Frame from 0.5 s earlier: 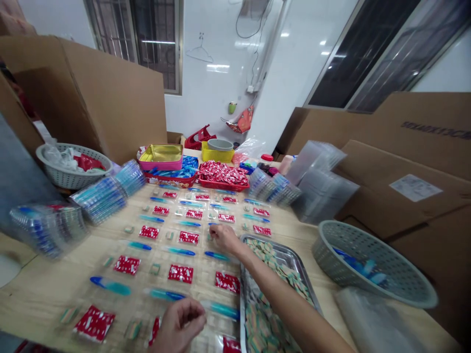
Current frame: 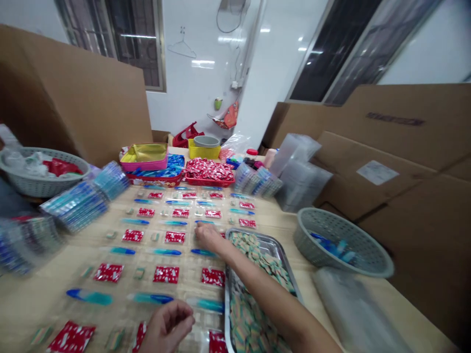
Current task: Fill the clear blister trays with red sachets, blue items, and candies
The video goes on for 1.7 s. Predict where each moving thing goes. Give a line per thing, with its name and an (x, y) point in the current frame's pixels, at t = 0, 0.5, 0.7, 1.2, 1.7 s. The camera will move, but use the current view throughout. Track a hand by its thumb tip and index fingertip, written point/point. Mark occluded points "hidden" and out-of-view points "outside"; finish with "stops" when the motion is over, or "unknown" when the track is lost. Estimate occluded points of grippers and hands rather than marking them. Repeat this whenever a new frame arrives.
metal tray of green and orange candies: (261, 289) (261, 289) (266, 296) (272, 299) (264, 290)
left hand: (192, 317)/(192, 318) (209, 312)/(207, 314) (231, 300)/(226, 301) (259, 264)/(251, 262) (256, 265)/(249, 269)
right hand: (200, 237)/(199, 238) (220, 231)/(217, 231) (249, 239)/(246, 238) (251, 262)/(249, 260) (259, 239)/(254, 237)

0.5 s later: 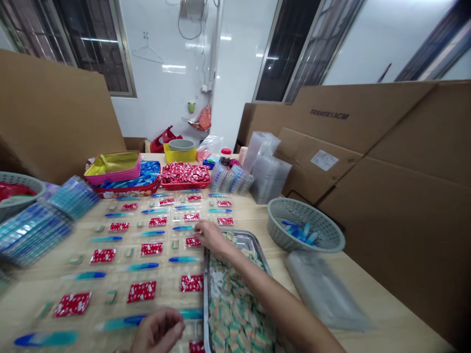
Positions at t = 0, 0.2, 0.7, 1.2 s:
left hand: (182, 323)/(183, 324) (203, 304)/(201, 305) (230, 261)/(224, 261) (228, 262)/(223, 268)
right hand: (197, 234)/(194, 234) (225, 237)/(222, 236) (224, 260)/(224, 258) (235, 236)/(230, 234)

